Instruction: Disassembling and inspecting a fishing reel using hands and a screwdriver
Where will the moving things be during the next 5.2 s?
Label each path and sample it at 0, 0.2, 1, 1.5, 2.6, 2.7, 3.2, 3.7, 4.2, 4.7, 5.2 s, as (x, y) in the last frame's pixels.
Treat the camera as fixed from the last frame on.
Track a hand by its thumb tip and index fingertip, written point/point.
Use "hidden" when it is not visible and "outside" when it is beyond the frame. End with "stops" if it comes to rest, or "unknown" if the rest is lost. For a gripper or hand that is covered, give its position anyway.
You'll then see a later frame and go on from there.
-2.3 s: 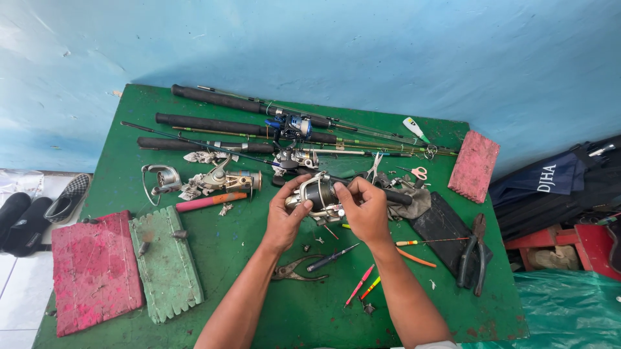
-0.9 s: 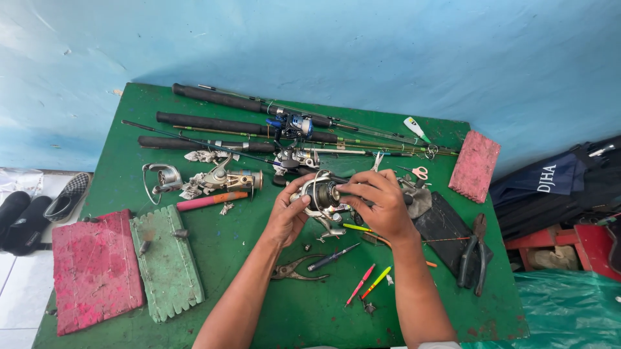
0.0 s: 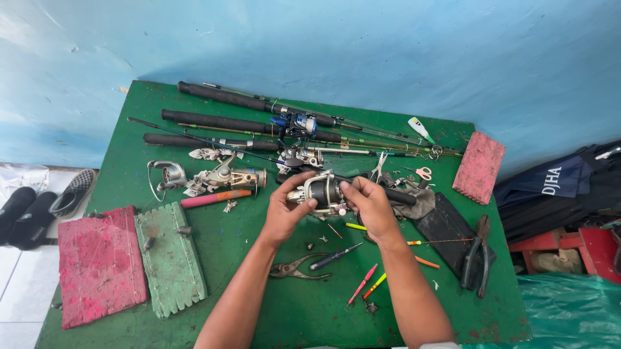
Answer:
silver spinning reel with black spool: (325, 194) (323, 197) (319, 200) (323, 200) (322, 200) (323, 196) (323, 190) (313, 187) (352, 186) stops
reel crank handle: hidden hidden hidden hidden hidden hidden hidden hidden (302, 208) (308, 193) (313, 203)
left hand: (319, 203)/(314, 176) (310, 198)/(314, 175) (304, 199)/(311, 176) (306, 195)/(318, 178) (306, 190)/(320, 178) (307, 191)/(319, 174) (312, 193)/(312, 168) (291, 183)/(305, 171) (299, 214)/(304, 200) (303, 200)/(307, 192) (323, 206)/(326, 195)
right hand: (344, 183)/(349, 198) (341, 195)/(341, 187) (339, 198)/(338, 194) (339, 201)/(341, 199) (340, 199)/(338, 189) (337, 197)/(338, 187) (344, 185)/(343, 182) (341, 217)/(327, 201) (373, 195)/(360, 214) (374, 199)/(363, 217) (376, 200)/(364, 219)

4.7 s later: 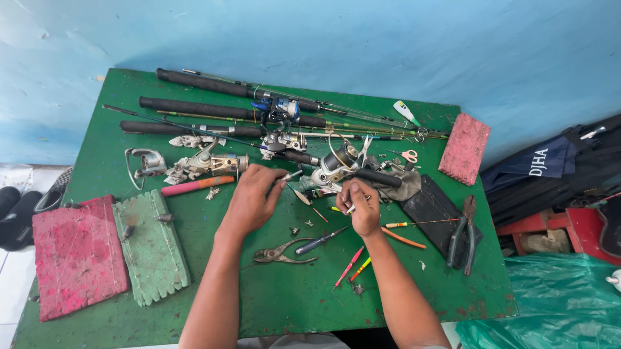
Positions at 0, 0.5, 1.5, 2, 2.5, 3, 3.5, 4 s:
silver spinning reel with black spool: (336, 168) (335, 168) (331, 172) (316, 181) (267, 179) (265, 193) (261, 186) (278, 188)
reel crank handle: (288, 177) (293, 186) (298, 187) hidden hidden hidden hidden hidden
small dark screw cap: (295, 231) (295, 231) (295, 231) hidden hidden hidden (299, 225) (311, 203)
left hand: (284, 184)/(288, 176) (303, 189)/(306, 178) (306, 190)/(306, 180) (312, 210)/(308, 178) (296, 200)/(288, 182) (283, 221)/(291, 194) (281, 211)/(284, 185) (295, 215)/(299, 193)
right hand: (356, 182)/(346, 201) (357, 182)/(346, 202) (337, 195)/(332, 213) (317, 210)/(315, 220) (307, 230)/(314, 204) (287, 234)/(297, 228) (302, 227)/(303, 216) (315, 208)/(310, 196)

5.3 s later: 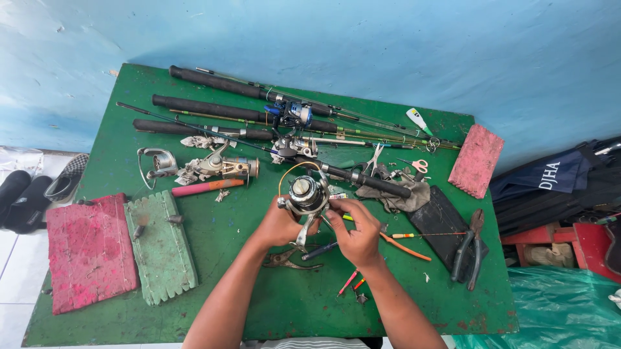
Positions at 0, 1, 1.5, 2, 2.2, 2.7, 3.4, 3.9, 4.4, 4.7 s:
silver spinning reel with black spool: (306, 196) (314, 196) (318, 197) (319, 195) (318, 196) (317, 195) (318, 195) (314, 193) (314, 194) (319, 196)
left hand: (316, 225)/(320, 205) (324, 224)/(315, 207) (327, 226)/(319, 205) (327, 223)/(318, 205) (328, 225)/(318, 206) (327, 222)/(318, 204) (328, 221)/(317, 206) (325, 219)/(315, 205) (325, 221)/(316, 205) (327, 225)/(318, 205)
right hand: (327, 208)/(330, 202) (344, 204)/(336, 196) (338, 203)/(335, 217) (335, 206)/(329, 201) (340, 204)/(336, 221) (335, 204)/(330, 206) (336, 203)/(332, 211) (336, 203)/(329, 201) (334, 207)/(332, 195) (339, 202)/(334, 217)

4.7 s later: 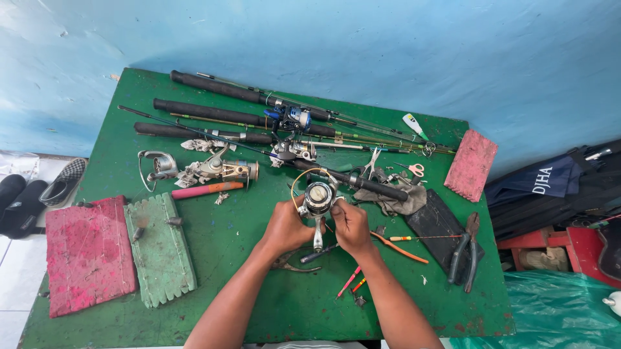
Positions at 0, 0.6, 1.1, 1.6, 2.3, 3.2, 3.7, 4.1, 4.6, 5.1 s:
right hand: (338, 204)/(333, 219) (334, 204)/(330, 219) (331, 205)/(322, 195) (328, 206)/(324, 198) (323, 214)/(323, 214) (329, 213)/(326, 199) (330, 212)/(328, 201) (326, 214)/(322, 208) (329, 212)/(323, 197) (332, 210)/(330, 197)

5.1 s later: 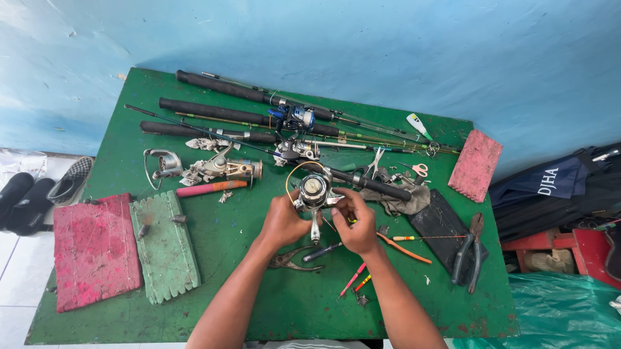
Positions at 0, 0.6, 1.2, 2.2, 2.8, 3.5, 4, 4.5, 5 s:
right hand: (334, 210)/(332, 196) (331, 214)/(329, 209) (329, 215)/(325, 212) (330, 213)/(325, 200) (330, 213)/(325, 197) (326, 216)/(323, 205) (329, 215)/(326, 197) (329, 216)/(328, 196) (331, 214)/(331, 202)

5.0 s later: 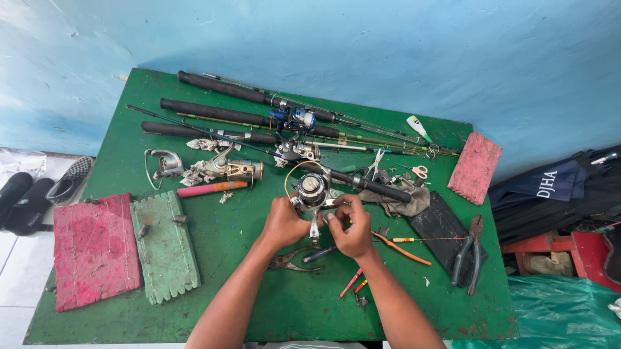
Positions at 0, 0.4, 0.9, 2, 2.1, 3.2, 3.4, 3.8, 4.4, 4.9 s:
left hand: (325, 218)/(310, 208) (325, 219)/(309, 210) (326, 220)/(311, 209) (326, 220)/(310, 210) (328, 220)/(311, 212) (340, 218)/(317, 222) (339, 218)/(318, 221) (333, 221)/(318, 214) (328, 220)/(311, 220) (318, 213)/(304, 195)
right hand: (331, 214)/(331, 202) (326, 215)/(323, 208) (328, 213)/(329, 197) (327, 214)/(325, 199) (328, 212)/(325, 199) (330, 210)/(327, 204) (330, 209)/(326, 205) (334, 206)/(330, 204) (327, 206)/(323, 203) (339, 203)/(331, 194)

